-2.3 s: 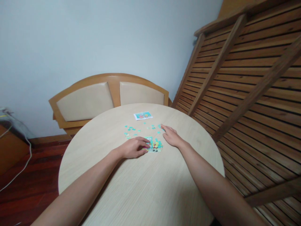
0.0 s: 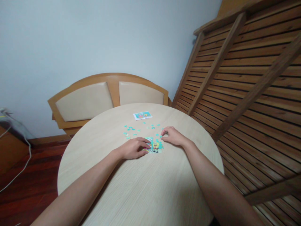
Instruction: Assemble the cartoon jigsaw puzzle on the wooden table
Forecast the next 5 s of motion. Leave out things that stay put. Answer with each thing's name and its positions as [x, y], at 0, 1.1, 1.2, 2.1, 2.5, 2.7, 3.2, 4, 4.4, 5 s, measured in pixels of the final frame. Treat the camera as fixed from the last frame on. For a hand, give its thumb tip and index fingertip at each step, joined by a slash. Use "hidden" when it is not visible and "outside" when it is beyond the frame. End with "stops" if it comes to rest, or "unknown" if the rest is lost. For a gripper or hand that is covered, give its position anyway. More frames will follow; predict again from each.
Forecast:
teal puzzle piece: [161, 137] [155, 138] stops
right hand: [162, 138]/[162, 136] [155, 138]/[154, 140] [155, 138]/[154, 140] [155, 139]/[154, 140] [156, 140]/[153, 140] [155, 140]/[153, 140] [155, 139]/[153, 140] [155, 139]/[153, 141] [157, 138]/[153, 140] [160, 138]/[154, 141]

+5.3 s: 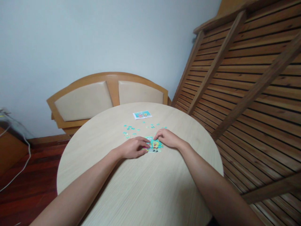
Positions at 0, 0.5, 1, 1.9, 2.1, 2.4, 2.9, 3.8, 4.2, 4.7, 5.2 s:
left hand: [147, 152]/[151, 149] [147, 152]/[151, 149] [147, 152]/[151, 149] [133, 137]/[136, 135] [127, 133]/[129, 130] [125, 134]/[127, 132] [126, 135]/[128, 135] [127, 134]/[127, 134] [131, 135]/[130, 136] [142, 147]/[144, 143] [143, 145]/[146, 142]
right hand: [159, 138]/[153, 141] [159, 138]/[154, 142] [159, 138]/[153, 140] [161, 136]/[156, 133] [164, 134]/[159, 130] [165, 133]/[163, 130] [162, 134]/[159, 132] [169, 131]/[165, 128] [165, 133]/[165, 133] stops

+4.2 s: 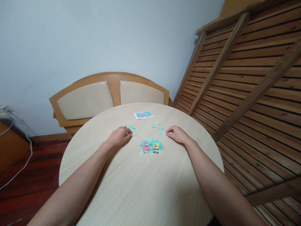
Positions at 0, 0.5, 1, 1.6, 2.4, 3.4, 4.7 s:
pale green puzzle piece: [132, 134] hidden hidden hidden hidden [145, 142] [144, 145]
left hand: [132, 135]/[132, 135] [143, 147]/[145, 142] [144, 145]/[147, 142] [144, 145]/[147, 142] [147, 142]/[148, 140] [144, 142]/[144, 144] [142, 148]/[142, 145]
right hand: [166, 134]/[166, 133] [167, 135]/[166, 134] [167, 135]/[166, 134] [166, 136]/[166, 135] [156, 137]/[154, 136] [151, 145]/[149, 140] [156, 137]/[152, 135]

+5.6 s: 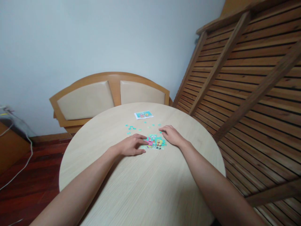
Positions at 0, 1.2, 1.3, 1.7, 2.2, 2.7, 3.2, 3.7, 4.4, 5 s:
turquoise puzzle piece: [160, 132] [157, 133] [154, 134] [149, 139] [148, 140] [148, 139] [149, 139] [145, 143] stops
left hand: [145, 153]/[150, 144] [146, 142]/[147, 139] [146, 139]/[147, 138] [148, 136]/[147, 139] [147, 137]/[146, 140] [147, 137]/[146, 140] [148, 138]/[149, 138] [144, 141]/[145, 143] [146, 142]/[148, 144] [146, 143]/[147, 143]
right hand: [162, 132]/[158, 131] [158, 132]/[156, 131] [154, 133]/[153, 133] [147, 138]/[149, 138] [148, 143]/[148, 137] [148, 141]/[148, 137] [149, 142]/[149, 138] [150, 143]/[148, 140] [150, 147]/[147, 142] [150, 147]/[147, 142]

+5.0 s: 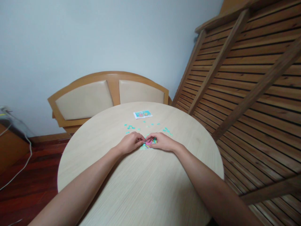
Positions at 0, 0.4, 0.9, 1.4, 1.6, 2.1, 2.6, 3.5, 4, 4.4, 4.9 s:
left hand: [144, 142]/[146, 142] [144, 142]/[145, 143] [137, 136]/[139, 134] [135, 134]/[136, 132] [136, 134]/[137, 134] [136, 135]/[138, 132] [138, 138]/[141, 134] [136, 136]/[136, 130] [143, 143]/[144, 134] [144, 145]/[146, 139] [144, 146]/[147, 139]
right hand: [149, 146]/[145, 141] [148, 146]/[145, 141] [148, 145]/[144, 145] [149, 146]/[144, 145] [149, 146]/[144, 146] [148, 148]/[144, 147] [168, 132]/[166, 129] [158, 131]/[156, 126] [159, 134]/[159, 135] [161, 136]/[160, 134] [161, 137]/[161, 135]

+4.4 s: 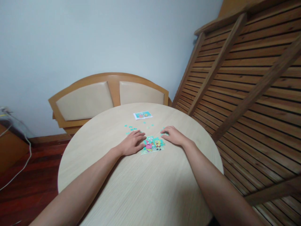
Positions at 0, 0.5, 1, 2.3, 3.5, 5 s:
teal puzzle piece: [164, 134] [163, 134] [163, 136] [162, 137] [147, 138] [144, 141]
left hand: [145, 146]/[147, 139] [145, 147]/[148, 140] [145, 147]/[148, 139] [145, 147]/[147, 139] [146, 138]/[147, 139] [143, 139]/[143, 142]
right hand: [161, 136]/[161, 134] [162, 138]/[162, 135] [162, 138]/[163, 136] [163, 139]/[162, 137] [149, 139]/[149, 137] [149, 147]/[148, 142]

